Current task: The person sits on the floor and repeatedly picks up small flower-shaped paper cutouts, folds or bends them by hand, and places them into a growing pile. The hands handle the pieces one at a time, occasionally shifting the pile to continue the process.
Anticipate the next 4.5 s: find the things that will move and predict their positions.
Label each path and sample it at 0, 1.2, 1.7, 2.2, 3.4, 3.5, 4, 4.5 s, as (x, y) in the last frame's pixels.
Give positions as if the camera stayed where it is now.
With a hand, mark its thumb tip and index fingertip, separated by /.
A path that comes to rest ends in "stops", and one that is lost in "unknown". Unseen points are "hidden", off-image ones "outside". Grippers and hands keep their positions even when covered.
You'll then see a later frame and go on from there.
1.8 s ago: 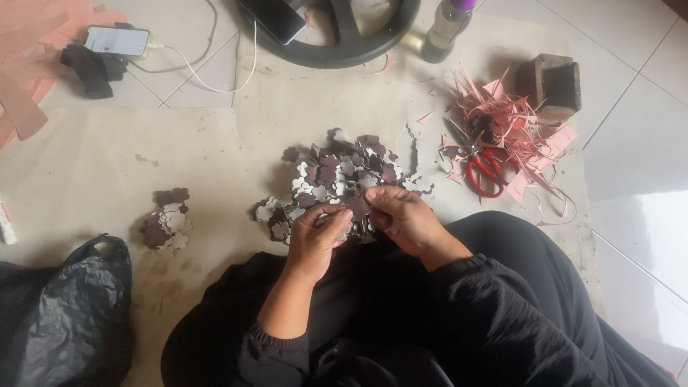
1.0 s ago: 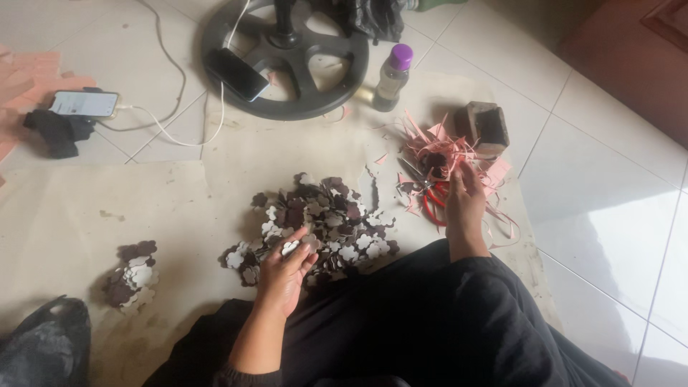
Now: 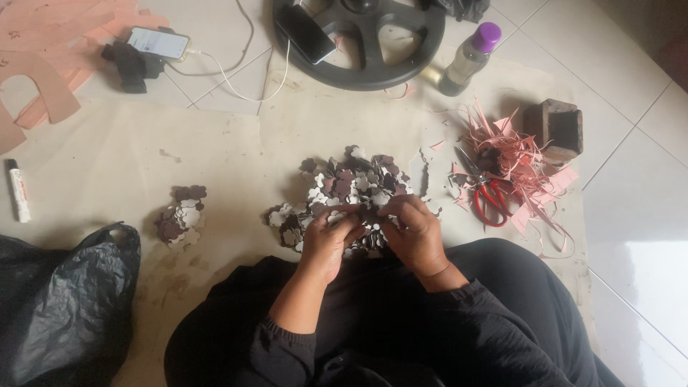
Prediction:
dark brown flower cutout: hidden (338, 218) (378, 214) (234, 210) (180, 252) stops
small bunch of flower cutouts: hidden hidden hidden hidden (407, 244) (398, 241) (378, 228) (386, 224)
left hand: (354, 215)/(355, 207) (359, 215)/(360, 209) (362, 214)/(369, 209) (356, 215)/(360, 219) (406, 235)/(396, 233) (387, 226)/(387, 230) (369, 213)/(371, 210) (390, 234)/(375, 218)
right hand: (384, 219)/(384, 213) (495, 178)/(513, 165) (377, 220)/(378, 211) (219, 205)/(218, 202) (413, 217)/(403, 195) (406, 210)/(400, 193) (391, 192)/(385, 177) (392, 186)/(387, 174)

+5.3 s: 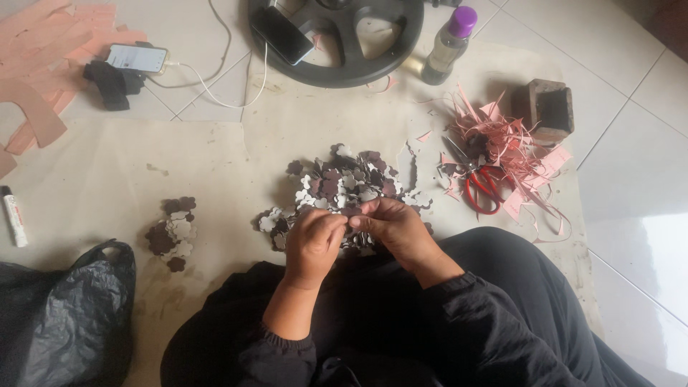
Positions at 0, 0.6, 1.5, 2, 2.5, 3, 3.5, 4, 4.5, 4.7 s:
small bunch of flower cutouts: (350, 214) (351, 218) (347, 219) (342, 213) (375, 225) (375, 235) (370, 231) (342, 207) stops
left hand: (341, 222)/(341, 216) (339, 218)/(343, 220) (334, 217)/(338, 218) (329, 218)/(332, 217) (340, 223)/(341, 228) (367, 237)/(360, 233) (364, 233)/(359, 229) (343, 214)/(338, 217) (327, 206)/(330, 208) (333, 207)/(339, 210)
right hand: (359, 220)/(360, 215) (374, 196)/(359, 218) (375, 194)/(353, 201) (372, 197)/(365, 196) (385, 199)/(367, 191) (384, 216)/(365, 196) (392, 209)/(356, 185) (358, 206)/(351, 201) stops

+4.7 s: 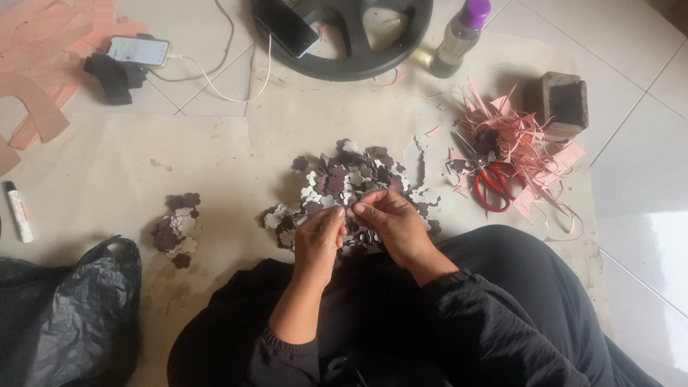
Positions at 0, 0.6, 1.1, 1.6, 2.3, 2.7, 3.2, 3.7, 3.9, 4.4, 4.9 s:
small bunch of flower cutouts: (348, 210) (337, 218) (150, 226) hidden hidden hidden hidden hidden hidden hidden hidden
stack of brown flower cutouts: hidden hidden hidden (168, 247) (326, 253) (347, 230) (366, 206) (361, 219) (345, 222) (344, 221) (352, 211)
left hand: (342, 209)/(348, 212) (329, 225)/(327, 224) (140, 223)/(139, 225) (151, 238)/(163, 244) (293, 236)/(328, 213) (330, 219)/(351, 196) (357, 212)/(353, 201) (349, 219)/(353, 219) (333, 220)/(340, 213) (316, 216)/(326, 198) (335, 218)/(339, 210)
right hand: (364, 206)/(364, 202) (375, 210)/(370, 205) (384, 206)/(379, 207) (385, 218)/(384, 214) (366, 245)/(367, 237) (350, 257)/(350, 231) (378, 214)/(368, 205) (383, 212)/(373, 210) (357, 240)/(359, 230) (358, 222)/(350, 225) (371, 212)/(363, 217)

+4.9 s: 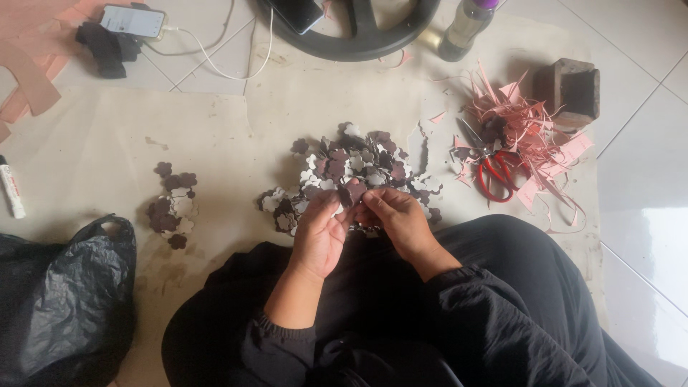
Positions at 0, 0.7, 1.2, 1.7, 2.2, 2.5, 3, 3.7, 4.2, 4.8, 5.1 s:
stack of brown flower cutouts: (351, 192) (347, 197) (343, 199) (350, 205) (258, 167) (161, 215) stops
white and brown flower cutout: hidden hidden hidden hidden hidden hidden (364, 206) (374, 198) (365, 199) (380, 216) (378, 210)
left hand: (334, 198)/(338, 190) (333, 199)/(337, 196) (329, 197)/(335, 195) (335, 193)/(341, 197) (242, 161)/(243, 165) (142, 203)/(145, 203) (357, 211)/(351, 196) (367, 212)/(367, 205) (356, 211)/(356, 210) (365, 219)/(368, 219) (366, 220)/(372, 217)
right hand: (371, 194)/(363, 199) (355, 207)/(360, 202) (339, 219)/(347, 214) (342, 220)/(344, 204) (381, 202)/(384, 197) (383, 203)/(384, 200) (376, 213)/(373, 206) (382, 204)/(379, 200) (384, 206)/(374, 206) (389, 208)/(381, 203) (386, 210)/(382, 197)

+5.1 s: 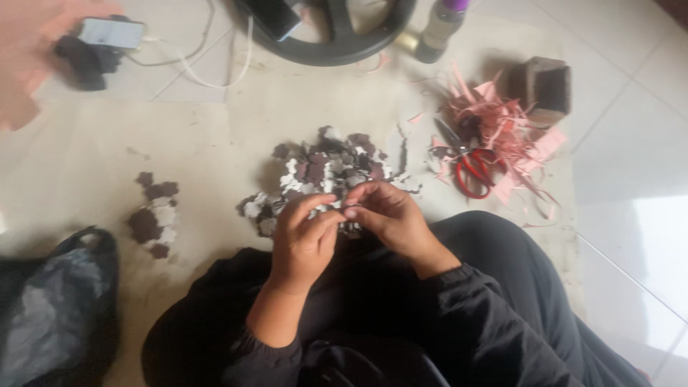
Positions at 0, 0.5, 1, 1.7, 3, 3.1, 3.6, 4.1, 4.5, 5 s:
pile of brown and white flower cutouts: (325, 176) (325, 176) (328, 195) (328, 185) (322, 180) stops
white and brown flower cutout: (346, 207) (292, 175) hidden hidden hidden hidden hidden hidden hidden hidden
white flower cutout: hidden hidden hidden hidden (378, 179) (442, 147) (466, 125) stops
clump of white and brown flower cutouts: hidden hidden hidden hidden hidden hidden hidden (355, 184) (346, 185) (338, 195)
left hand: (335, 217)/(339, 214) (298, 181)/(285, 166) (298, 249)/(265, 229) (316, 224)/(260, 193) (346, 217)/(344, 205) (343, 211)/(341, 201) (396, 307)/(405, 305) unknown
right hand: (354, 207)/(350, 194) (510, 121)/(524, 103) (380, 215)/(404, 173) (361, 217)/(375, 174) (372, 188)/(372, 189) (433, 144)/(436, 137) (341, 183)/(346, 175) (341, 180)/(344, 168) (359, 188)/(356, 183) (349, 196)/(345, 186)

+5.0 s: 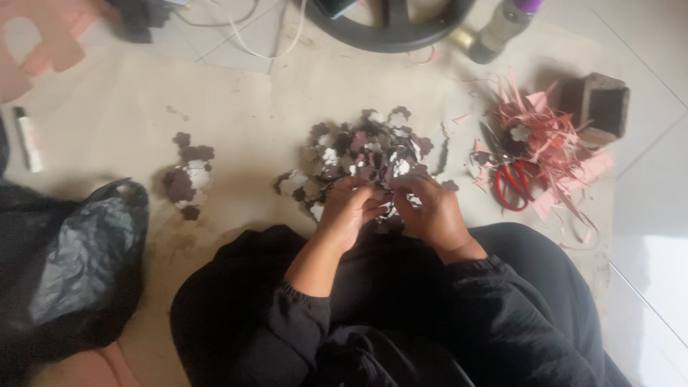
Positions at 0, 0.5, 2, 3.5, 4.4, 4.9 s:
clump of white and brown flower cutouts: (387, 190) (366, 204) (387, 196) (361, 193) (377, 183) (360, 208)
left hand: (374, 182)/(374, 180) (370, 199)/(370, 180) (380, 201)/(378, 194) (341, 181)/(373, 175) (362, 181)/(373, 175) (361, 184)/(363, 187)
right hand: (399, 193)/(397, 182) (384, 207)/(384, 199) (391, 193)/(393, 188) (370, 199)/(367, 191) (383, 186)/(388, 175) (431, 180)/(452, 176)

